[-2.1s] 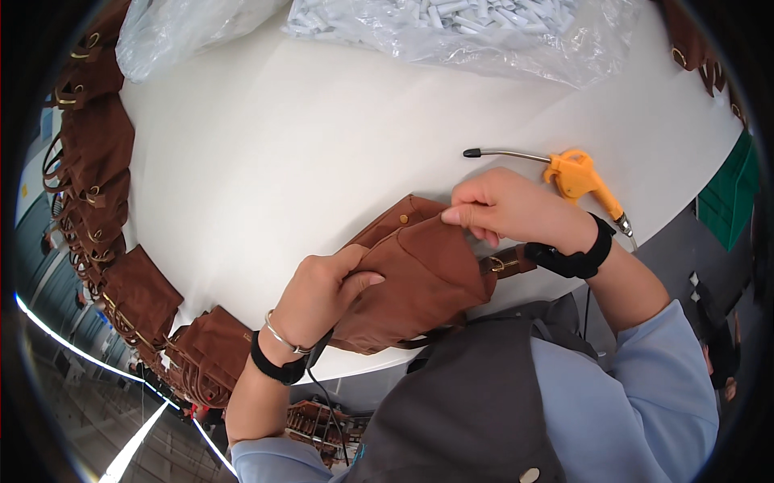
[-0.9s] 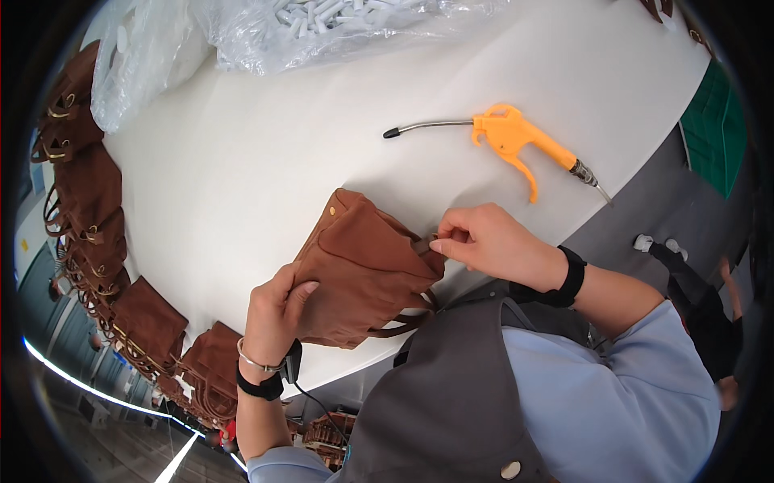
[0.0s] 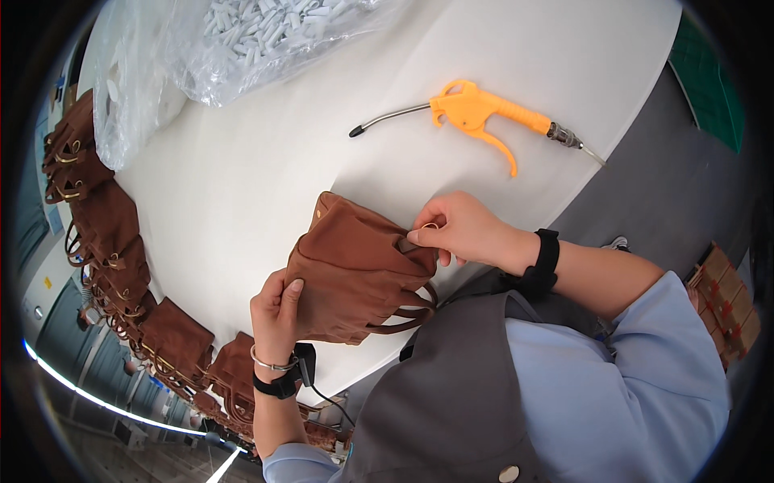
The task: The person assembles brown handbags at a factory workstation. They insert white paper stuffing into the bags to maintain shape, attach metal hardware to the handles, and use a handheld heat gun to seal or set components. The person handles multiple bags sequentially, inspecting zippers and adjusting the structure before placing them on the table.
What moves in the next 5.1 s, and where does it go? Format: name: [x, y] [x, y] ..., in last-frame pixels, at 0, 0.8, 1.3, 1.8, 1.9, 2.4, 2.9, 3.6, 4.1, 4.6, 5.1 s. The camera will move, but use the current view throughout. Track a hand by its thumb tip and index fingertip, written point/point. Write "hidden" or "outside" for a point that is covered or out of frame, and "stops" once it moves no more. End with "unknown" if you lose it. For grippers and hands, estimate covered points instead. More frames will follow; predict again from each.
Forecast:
brown handbag: [357, 270] [355, 272] [347, 269] [344, 269] [343, 269] [347, 269] [349, 262] [331, 313] [324, 329] [327, 319] [309, 316]
left hand: [297, 280]/[300, 272] [299, 274]/[294, 266] [290, 266]/[287, 265] [293, 268]/[290, 262] [296, 273]/[289, 256] [330, 250]/[317, 189] [315, 297]/[272, 248] [337, 324]/[318, 303] [322, 316]/[341, 318] [365, 345]/[361, 333] [333, 335]/[318, 303]
right hand: [413, 238]/[422, 240] [450, 215]/[438, 226] [423, 203]/[414, 213] [416, 198]/[402, 209] [417, 197]/[406, 207] [420, 200]/[405, 210] [474, 198]/[459, 201] [332, 298]/[277, 285] [318, 330]/[283, 307] [306, 314]/[283, 295] [285, 306]/[263, 284]

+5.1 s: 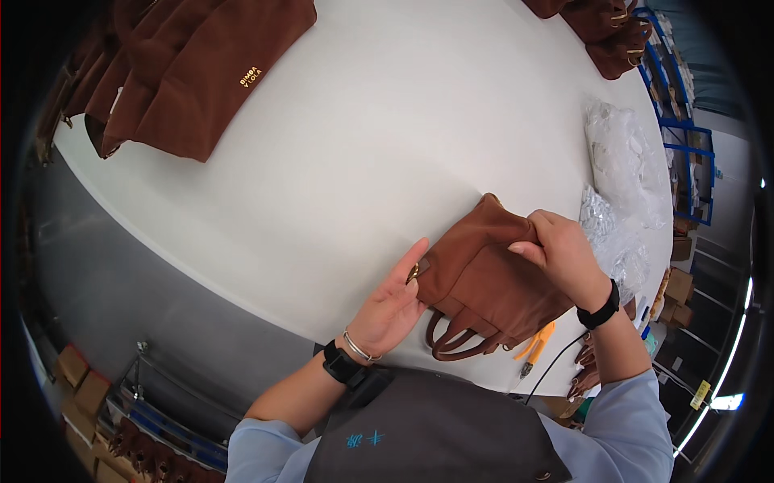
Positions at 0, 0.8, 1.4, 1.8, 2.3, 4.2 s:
brown handbag: [493, 275] [486, 278] [482, 263] [488, 276] [475, 280] [470, 274]
left hand: [413, 279]/[426, 241] [397, 309]/[408, 283] [411, 280]/[393, 274] [406, 294]/[412, 259] [345, 319]/[360, 297] [413, 237]/[409, 240]
right hand: [509, 249]/[536, 237] [512, 234]/[530, 234] [499, 224]/[517, 223] [507, 224]/[524, 222] [479, 230]/[491, 225] [483, 258]/[482, 239]

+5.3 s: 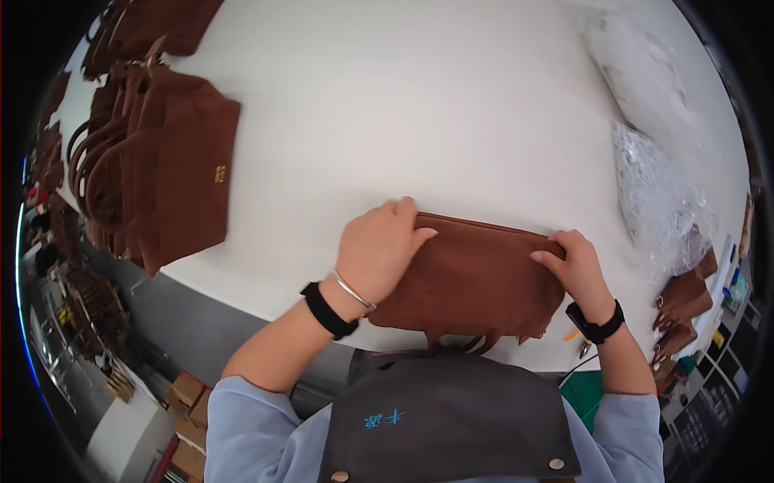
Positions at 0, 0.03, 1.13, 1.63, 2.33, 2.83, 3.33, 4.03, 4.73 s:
brown handbag: [472, 278] [470, 279] [481, 330] [526, 385] [624, 395] [633, 397] [666, 406] [672, 324] [673, 335]
left hand: [421, 236]/[404, 219] [422, 239]/[406, 219] [448, 347]/[449, 307] [460, 395]/[469, 374] [598, 412]/[615, 404] [617, 408]/[630, 397] [658, 385]/[665, 373] [679, 309]/[687, 284] [665, 281]/[666, 256]
right hand: [537, 254]/[553, 247] [538, 253]/[554, 244] [528, 386]/[585, 312] [550, 421]/[577, 397] [641, 419]/[649, 407] [656, 417]/[665, 405] [675, 396]/[678, 392] [610, 382]/[609, 378] [623, 365]/[622, 362]

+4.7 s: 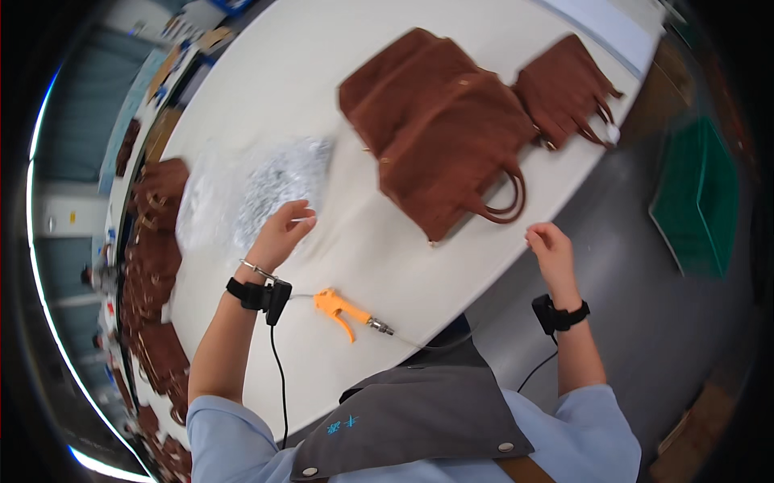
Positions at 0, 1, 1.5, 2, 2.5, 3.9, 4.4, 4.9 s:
white paper strip: hidden hidden hidden hidden [561, 290] [520, 228] [526, 246] [512, 228]
left hand: [312, 221]/[307, 205] [260, 377]/[241, 369] [271, 380]/[246, 366] [266, 367]/[242, 351] [311, 324]/[313, 312] [522, 227]/[512, 202] [517, 232]/[505, 219] [502, 222]/[498, 217]
right hand: [537, 238]/[534, 237] [235, 232]/[237, 227] [232, 153]/[241, 146] [225, 154]/[227, 139] [537, 328]/[546, 291] [510, 222]/[498, 208] [533, 249]/[524, 237] [517, 226]/[518, 236]

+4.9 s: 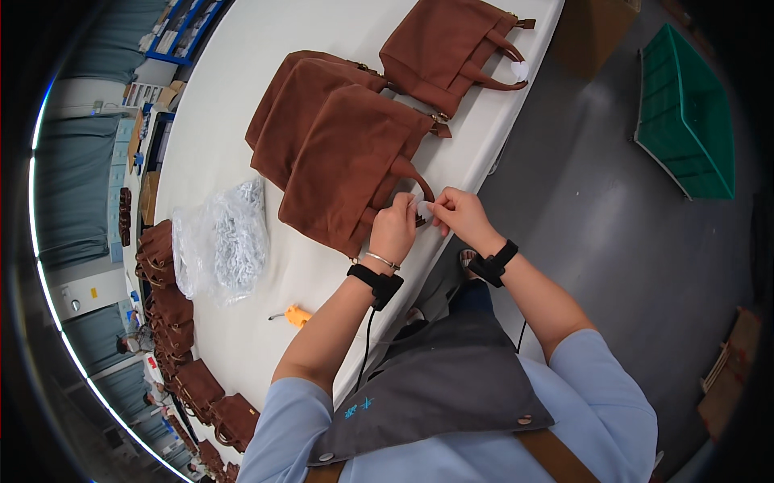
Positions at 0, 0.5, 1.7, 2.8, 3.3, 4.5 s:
white paper strip: [423, 210] [423, 209] [425, 210] [421, 211] [412, 221] [412, 221]
left hand: [414, 206]/[410, 203] [411, 208]/[412, 201] [419, 207]/[416, 207] [413, 219]/[413, 199] [325, 331]/[325, 325] [228, 419]/[223, 418]
right hand: [430, 205]/[437, 214] [429, 204]/[431, 211] [428, 198]/[435, 208] [459, 200]/[461, 217] [417, 253]/[428, 266] [306, 382]/[313, 377]

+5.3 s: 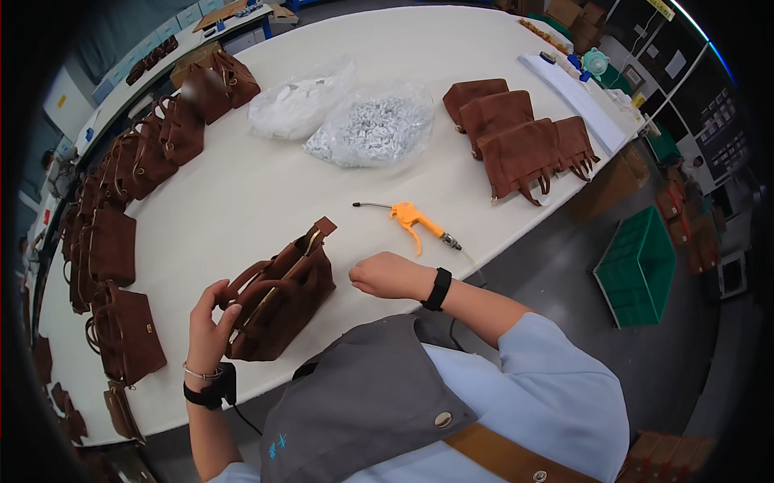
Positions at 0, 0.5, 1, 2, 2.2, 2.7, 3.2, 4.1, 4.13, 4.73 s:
left hand: [235, 307]/[227, 282] [220, 304]/[218, 292] [210, 295]/[209, 285] [243, 321]/[228, 294] [260, 328]/[226, 286] [212, 342]/[207, 332] [267, 352]/[254, 337] [241, 335]/[233, 318] [246, 332]/[237, 315] [241, 323]/[237, 314]
right hand: [357, 283]/[365, 282] [363, 289]/[371, 287] [360, 287]/[368, 285] [314, 312]/[286, 271] [318, 308]/[292, 282] [314, 294]/[293, 282] [313, 292]/[299, 282] [306, 258]/[294, 250] [304, 258]/[292, 251] [307, 251]/[297, 246]

